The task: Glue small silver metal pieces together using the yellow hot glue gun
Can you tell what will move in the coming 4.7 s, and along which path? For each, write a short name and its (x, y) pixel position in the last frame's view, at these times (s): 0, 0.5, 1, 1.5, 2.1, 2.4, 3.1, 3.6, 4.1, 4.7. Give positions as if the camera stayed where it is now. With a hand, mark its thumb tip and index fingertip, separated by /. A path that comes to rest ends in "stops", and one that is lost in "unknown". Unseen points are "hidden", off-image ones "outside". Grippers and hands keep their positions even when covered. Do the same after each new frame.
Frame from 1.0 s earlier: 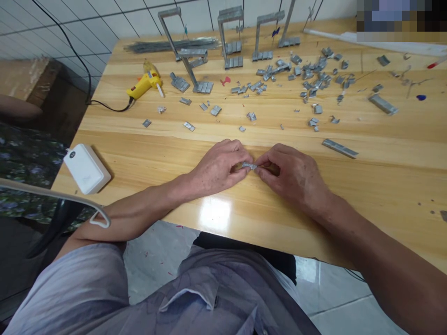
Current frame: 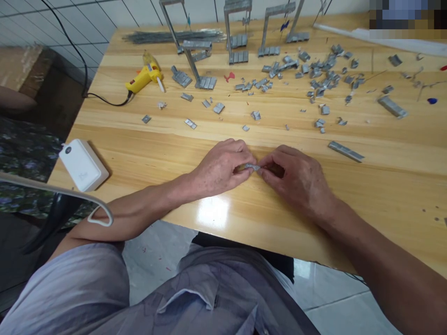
yellow hot glue gun: (145, 77) (145, 77) (145, 77) (145, 77) (145, 77) (145, 77) (145, 77) (145, 77) (149, 75) (218, 131)
short silver metal strip: (250, 167) (251, 163) (251, 164) (251, 165) (261, 170) (263, 164) (265, 161) (280, 147) (281, 132) (286, 136)
tiny silver metal piece: (258, 168) (266, 165) (264, 167) (269, 164) hidden hidden hidden (270, 162) stops
left hand: (251, 167)/(256, 167) (250, 166)/(256, 165) (250, 165)/(254, 166) (252, 165)/(252, 163) (256, 169)/(259, 171) (259, 170)/(260, 160) (262, 169)/(261, 159) (171, 71)/(163, 101) (150, 77)/(145, 75) (194, 140)/(208, 122)
right hand: (263, 168)/(261, 170) (271, 165)/(268, 168) (272, 167)/(267, 168) (277, 165)/(271, 165) (264, 172)/(257, 161) (266, 170)/(259, 163) (267, 167)/(264, 153) (278, 156)/(281, 140) (282, 135)/(285, 122) (285, 140)/(287, 126)

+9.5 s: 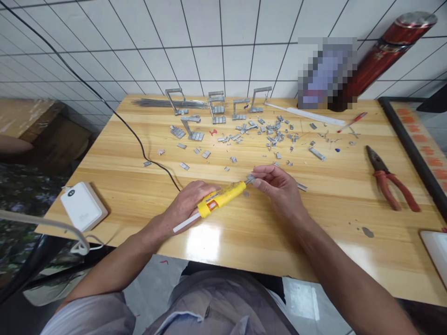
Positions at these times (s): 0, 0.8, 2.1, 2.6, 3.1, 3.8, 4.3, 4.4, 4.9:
left hand: (213, 204)/(221, 192) (211, 201)/(219, 190) (212, 201)/(221, 191) (206, 197)/(215, 188) (206, 200)/(215, 188) (204, 204)/(215, 192) stops
right hand: (251, 181)/(254, 172) (252, 181)/(255, 171) (251, 181)/(255, 172) (252, 183)/(255, 171) (252, 183)/(249, 175) (250, 185)/(246, 177) stops

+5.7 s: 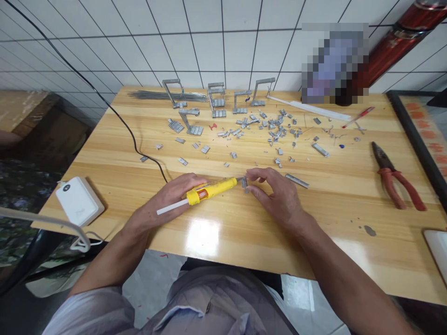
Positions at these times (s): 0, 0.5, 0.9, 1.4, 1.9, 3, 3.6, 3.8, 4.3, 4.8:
yellow hot glue gun: (211, 191) (211, 192) (210, 188) (211, 189) (215, 194) (213, 199) (212, 191) (217, 193) (228, 197) (231, 200)
short silver metal strip: (244, 181) (245, 180) (245, 181) (247, 178) (249, 178) (252, 176) (253, 176) (256, 174) stops
left hand: (197, 199)/(208, 186) (198, 200)/(208, 187) (197, 197)/(208, 184) (200, 196)/(210, 185) (205, 200)/(214, 186) (205, 205)/(213, 192) (203, 197)/(210, 187) (208, 199)/(215, 184) (216, 203)/(228, 184) (213, 197)/(230, 185)
right hand: (248, 184)/(246, 176) (249, 183)/(247, 175) (249, 183)/(247, 175) (250, 182)/(251, 170) (251, 182)/(254, 168) (253, 180)/(256, 166) (253, 180)/(257, 166) (258, 176)/(257, 166) stops

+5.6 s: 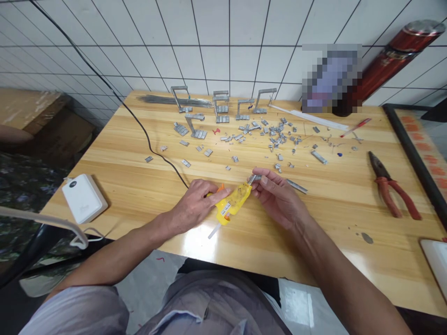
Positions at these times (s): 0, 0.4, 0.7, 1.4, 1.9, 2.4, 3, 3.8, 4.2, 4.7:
yellow hot glue gun: (233, 203) (233, 203) (233, 203) (232, 203) (233, 204) (231, 204) (223, 197) (222, 201) stops
left hand: (212, 194)/(234, 187) (212, 195)/(234, 188) (212, 195)/(232, 190) (215, 196)/(229, 192) (214, 197)/(228, 193) (212, 197)/(228, 189) (215, 206)/(224, 189) (214, 210)/(225, 195) stops

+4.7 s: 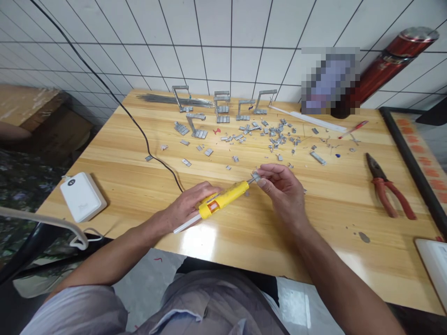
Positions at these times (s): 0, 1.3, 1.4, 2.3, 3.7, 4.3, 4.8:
yellow hot glue gun: (223, 200) (190, 166) (166, 145) (150, 125) (142, 136) stops
short silver metal strip: (256, 176) (256, 174) (254, 176) (252, 178) (233, 192) (228, 185) (238, 181)
left hand: (214, 207)/(224, 194) (194, 177)/(195, 161) (175, 161)/(173, 143) (156, 131)/(148, 124) (232, 198)/(232, 192) (224, 194)/(233, 187) (234, 200)/(244, 177)
right hand: (257, 179)/(262, 168) (256, 177)/(260, 168) (254, 178)/(258, 169) (252, 179)/(254, 172) (248, 182)/(249, 178) (245, 185)/(245, 179) (236, 188)/(242, 180)

